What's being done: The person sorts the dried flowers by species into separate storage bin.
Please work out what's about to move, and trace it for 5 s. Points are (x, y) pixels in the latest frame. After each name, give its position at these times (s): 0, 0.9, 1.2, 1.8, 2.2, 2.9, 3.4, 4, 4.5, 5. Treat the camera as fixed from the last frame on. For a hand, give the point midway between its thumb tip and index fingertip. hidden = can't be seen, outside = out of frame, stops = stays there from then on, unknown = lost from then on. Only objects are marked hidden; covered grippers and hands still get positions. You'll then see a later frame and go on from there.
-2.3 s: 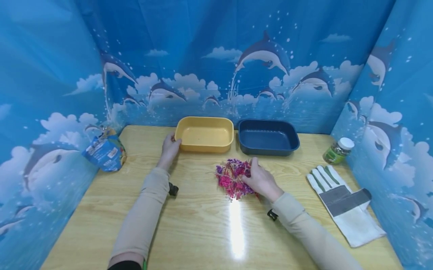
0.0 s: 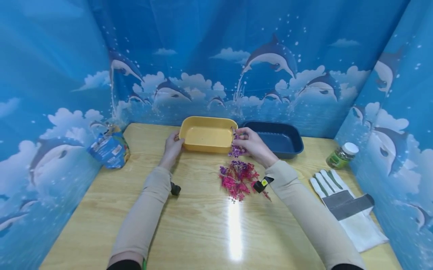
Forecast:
purple dried flower sprig: (236, 148) (213, 136) (207, 135) (194, 134) (203, 135) stops
right hand: (233, 136) (212, 126) (207, 125) (200, 122) (204, 121) (222, 128) (229, 149) (232, 165) (235, 166) (238, 162)

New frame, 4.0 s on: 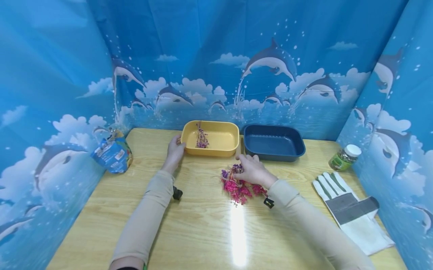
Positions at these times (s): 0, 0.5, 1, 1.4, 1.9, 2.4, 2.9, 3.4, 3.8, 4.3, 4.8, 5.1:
purple dried flower sprig: (237, 170) (239, 169) (244, 164) (252, 166) (252, 173) (259, 166) (250, 153) (240, 145) (228, 139) (220, 137) (214, 138) (211, 140)
right hand: (233, 167) (236, 169) (239, 164) (243, 169) (250, 177) (251, 169) (248, 153) (239, 141) (227, 134) (216, 132) (211, 134) (209, 136)

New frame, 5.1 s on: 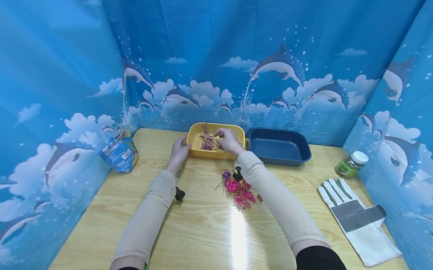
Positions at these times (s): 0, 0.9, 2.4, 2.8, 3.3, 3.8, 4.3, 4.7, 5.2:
small purple dried flower sprig: (226, 175) (226, 175) (226, 176) (223, 171) (222, 158) (232, 139) (237, 131) (234, 128) (226, 138)
right hand: (215, 138) (223, 133) (224, 177) (220, 174) (218, 161) (228, 141) (233, 132) (232, 130) (228, 129)

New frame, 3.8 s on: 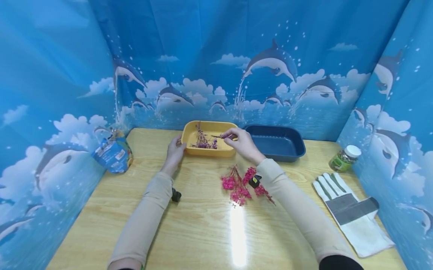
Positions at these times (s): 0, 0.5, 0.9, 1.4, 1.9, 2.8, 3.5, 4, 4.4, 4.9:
small purple dried flower sprig: (227, 137) (231, 128) (228, 126) (221, 136) (224, 143) stops
left hand: (182, 139) (183, 139) (182, 139) (182, 139) (182, 139) (179, 136) (230, 162) (235, 170) (231, 170) (224, 169)
right hand: (222, 139) (227, 130) (226, 127) (222, 127) (229, 125) (285, 113) (312, 133) (306, 144) (302, 145) (302, 148)

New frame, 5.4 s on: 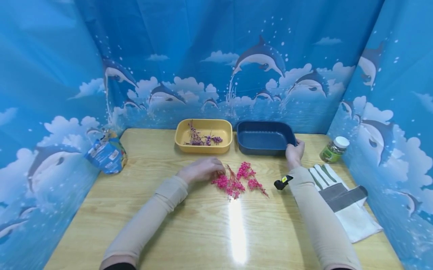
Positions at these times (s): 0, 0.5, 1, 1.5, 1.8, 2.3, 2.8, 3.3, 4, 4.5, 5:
pink dried flower sprig: (221, 181) (224, 181) (226, 168) (236, 147) (241, 135) (245, 126) (254, 125) (260, 128) (260, 136) stops
left hand: (220, 175) (221, 176) (221, 169) (230, 152) (236, 141) (241, 131) (249, 129) (254, 132) (252, 133) (259, 152) (263, 186)

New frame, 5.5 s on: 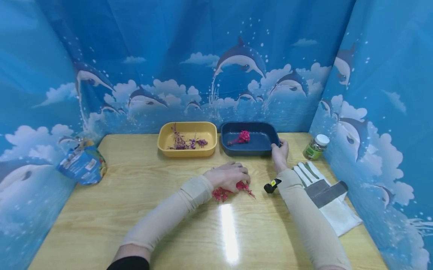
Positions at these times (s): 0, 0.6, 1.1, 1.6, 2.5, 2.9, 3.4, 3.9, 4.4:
long pink dried flower sprig: (242, 186) (242, 178) (241, 165) (238, 156) (243, 135) (244, 134) (245, 138) (237, 145) (237, 145)
left hand: (243, 189) (245, 182) (245, 166) (242, 157) (243, 134) (244, 133) (245, 137) (241, 134) (235, 138)

